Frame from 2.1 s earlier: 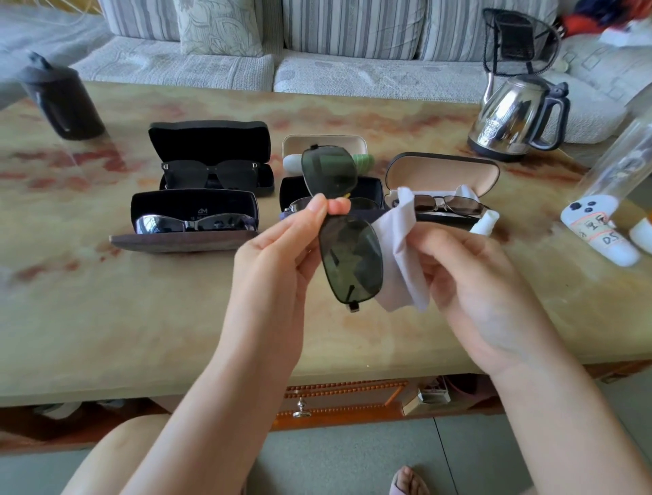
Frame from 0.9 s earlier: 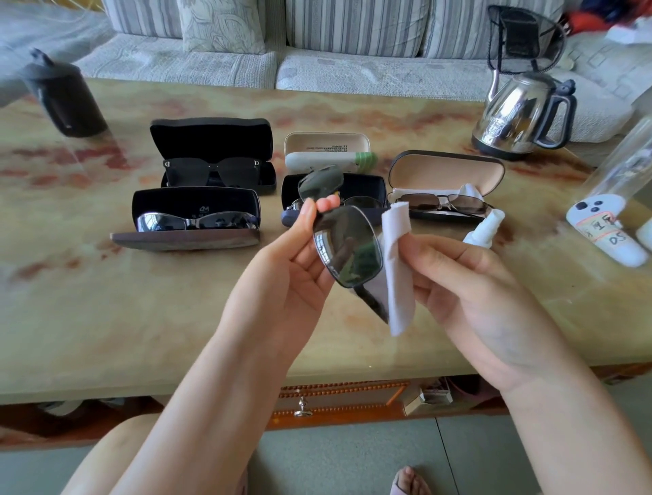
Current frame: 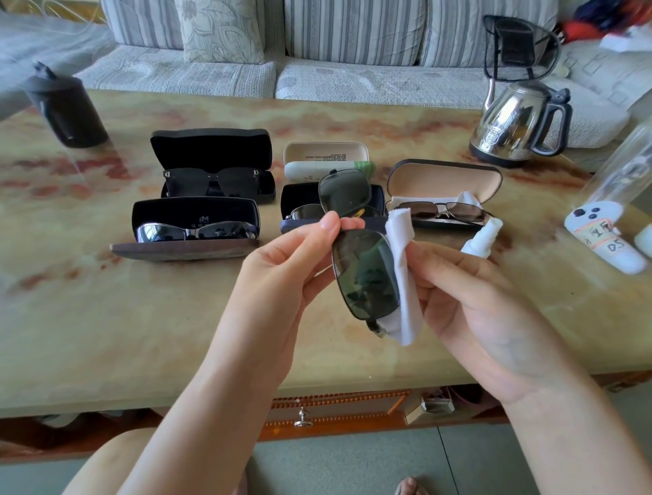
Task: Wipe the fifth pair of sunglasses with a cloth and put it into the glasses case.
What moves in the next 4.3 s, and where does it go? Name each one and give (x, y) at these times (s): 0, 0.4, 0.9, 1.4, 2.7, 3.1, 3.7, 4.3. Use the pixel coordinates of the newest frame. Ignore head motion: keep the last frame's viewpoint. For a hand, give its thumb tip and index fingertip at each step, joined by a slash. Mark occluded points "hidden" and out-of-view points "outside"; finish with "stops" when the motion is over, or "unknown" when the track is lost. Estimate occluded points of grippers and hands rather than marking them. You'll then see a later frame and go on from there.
green-lensed aviator sunglasses: (357, 243) (330, 226) (311, 226) (324, 234) (344, 219) (348, 226) (347, 226) (347, 235)
pale lavender cleaning cloth: (402, 276) (405, 284) (375, 316) stops
grey cleaning cloth: hidden hidden (404, 261) (376, 222) (378, 262) (373, 267) (379, 273) (381, 275)
left hand: (337, 224)/(367, 230) (309, 207)/(345, 219) (292, 205)/(326, 218) (306, 213)/(338, 225) (342, 229)/(361, 228) (337, 232)/(355, 235) stops
right hand: (417, 254)/(386, 269) (400, 269)/(391, 295) (404, 253)/(416, 242) (402, 209)/(387, 206) (337, 259)/(332, 266) (386, 216)/(369, 285) (348, 261)/(346, 267) (365, 236)/(354, 273)

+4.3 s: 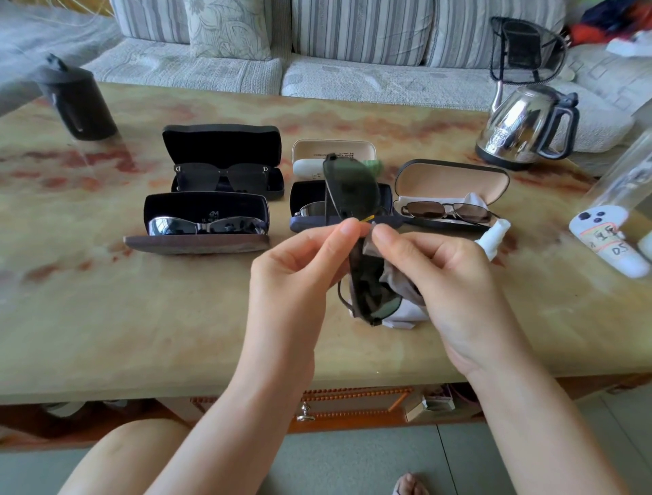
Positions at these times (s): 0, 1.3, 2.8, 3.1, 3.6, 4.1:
green-lensed aviator sunglasses: (363, 233) (363, 232) (335, 219) (346, 221) (358, 215) (355, 225)
grey cleaning cloth: (395, 272) (398, 273) (403, 246) (399, 226) (387, 247) (382, 254)
left hand: (355, 231)/(371, 234) (355, 228)/(374, 231) (312, 209)/(339, 208) (330, 213)/(356, 214) (354, 219)/(368, 218) (349, 227)/(366, 223)
right hand: (382, 234)/(367, 269) (374, 249)/(361, 268) (416, 220)/(402, 249) (407, 210)/(385, 231) (362, 235)/(366, 234) (363, 235)/(361, 232)

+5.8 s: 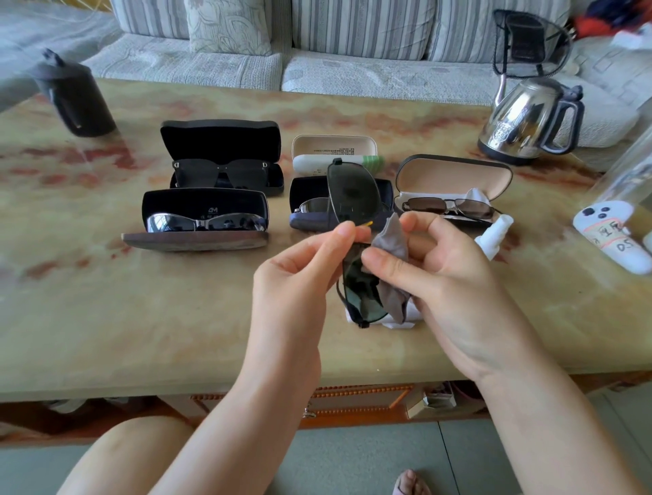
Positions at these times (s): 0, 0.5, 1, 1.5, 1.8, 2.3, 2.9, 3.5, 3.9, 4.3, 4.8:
green-lensed aviator sunglasses: (360, 239) (355, 236) (345, 224) (336, 220) (322, 214) (335, 222) (352, 221) (370, 218) (359, 221) stops
pale lavender cleaning cloth: (393, 319) (393, 319) (393, 319) (393, 319) (368, 310) (384, 235) (369, 241) (374, 245) (369, 247) (380, 238) (375, 241)
grey cleaning cloth: (391, 264) (386, 264) (402, 263) (394, 274) (407, 294) (407, 294) (407, 294) (407, 294) hidden hidden hidden
left hand: (355, 231)/(374, 234) (353, 226)/(374, 229) (336, 212)/(363, 217) (319, 206)/(348, 210) (306, 199)/(332, 205) (321, 207)/(350, 214) (347, 219)/(368, 221) (362, 223)/(381, 238) (351, 222)/(372, 226) (360, 219)/(373, 253) (352, 218)/(371, 226)
right hand: (373, 259)/(386, 229) (372, 254)/(383, 224) (399, 230)/(389, 242) (378, 265)/(377, 262) (368, 320)/(373, 319) (424, 237)/(400, 235) (391, 237)/(372, 235) (367, 243)/(352, 257) (354, 266)/(344, 268) (368, 233)/(345, 245) (359, 247)/(345, 252)

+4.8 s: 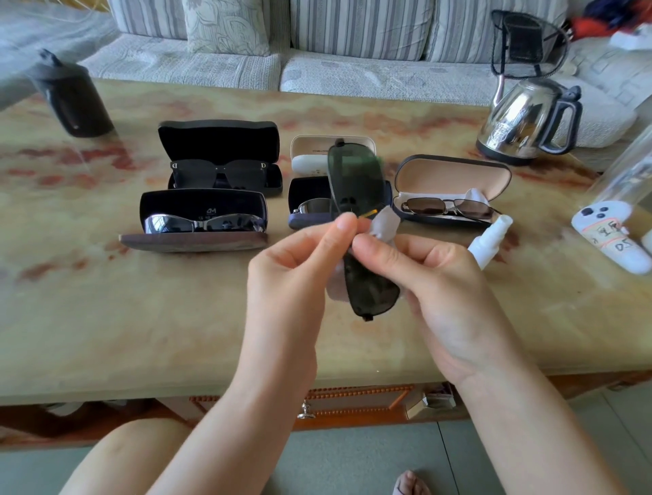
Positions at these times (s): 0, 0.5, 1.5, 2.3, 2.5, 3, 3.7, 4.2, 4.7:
green-lensed aviator sunglasses: (363, 225) (352, 227) (368, 224) (365, 223) (357, 228) (368, 231) (330, 223) (370, 228) (328, 217)
pale lavender cleaning cloth: (377, 243) (368, 255) (385, 242) (380, 241) (368, 246) (381, 246) (374, 261) (385, 239) (369, 260)
left hand: (352, 219)/(371, 226) (343, 222)/(361, 228) (361, 226)/(378, 237) (357, 229)/(374, 231) (351, 229)/(370, 231) (359, 226)/(377, 238) (318, 214)/(341, 214) (370, 226)/(386, 248) (316, 210)/(342, 214)
right hand: (359, 247)/(344, 253) (355, 267)/(340, 272) (376, 236)/(353, 250) (368, 244)/(346, 247) (355, 257)/(335, 257) (373, 245)/(348, 255) (358, 261)/(344, 285) (378, 239)/(351, 248) (350, 286)/(337, 289)

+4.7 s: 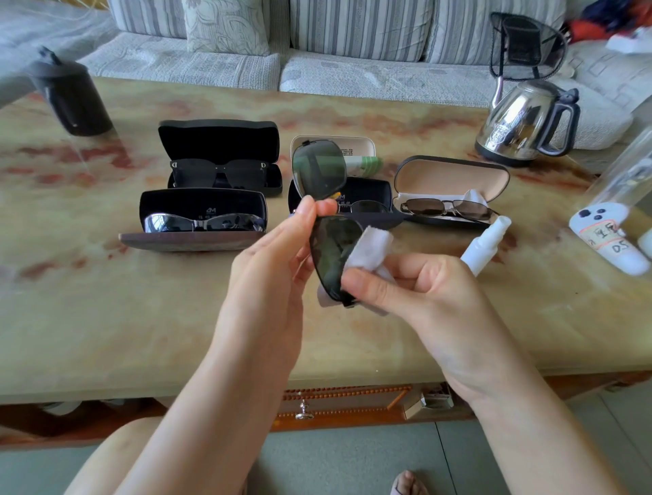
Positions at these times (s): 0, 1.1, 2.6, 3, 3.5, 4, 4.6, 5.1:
green-lensed aviator sunglasses: (329, 217) (395, 252) (398, 259) (400, 258) (407, 271) (396, 260) (408, 264) (416, 277)
pale lavender cleaning cloth: (370, 260) (420, 219) (429, 233) (438, 233) (438, 226) (431, 230) (432, 231) (424, 217)
left hand: (317, 210)/(342, 214) (387, 243)/(403, 258) (395, 253)/(402, 266) (399, 253)/(408, 264) (405, 258)/(418, 270) (392, 254)/(402, 266) (409, 262)/(413, 277) (428, 275)/(424, 285)
right hand: (351, 286)/(337, 289) (383, 240)/(383, 244) (401, 244)/(407, 255) (424, 232)/(403, 253) (423, 211)/(400, 254) (406, 229)/(392, 246) (397, 240)/(402, 255) (417, 174)/(404, 209)

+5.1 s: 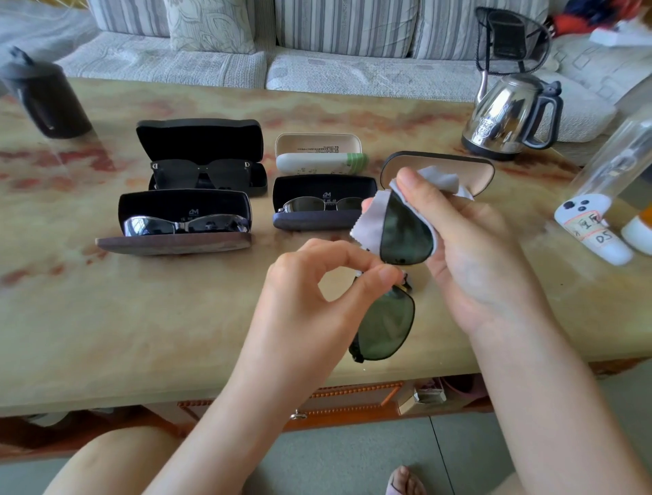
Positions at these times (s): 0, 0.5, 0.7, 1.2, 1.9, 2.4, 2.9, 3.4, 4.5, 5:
green-lensed aviator sunglasses: (396, 275) (392, 272) (395, 275) (392, 270) (393, 270) (365, 257) (369, 256) (373, 263) (351, 255) (342, 247)
pale lavender cleaning cloth: (402, 212) (404, 228) (399, 214) (416, 213) (434, 228) (411, 232) (420, 234) (428, 234) (437, 229) (453, 190)
left hand: (408, 271)/(404, 282) (402, 268)/(401, 279) (411, 271)/(403, 285) (399, 266)/(401, 271) (398, 258)/(398, 269) (363, 242)/(376, 252) (374, 241)/(377, 254) (374, 246)/(384, 259) (351, 235)/(358, 263) (329, 244)/(334, 256)
right hand: (394, 169)/(382, 205) (376, 215)/(376, 235) (390, 179)/(372, 207) (422, 176)/(394, 203) (435, 163)/(413, 226) (397, 204)/(374, 241) (385, 238)/(413, 280) (405, 216)/(415, 279) (455, 184)/(435, 236) (462, 169)/(436, 189)

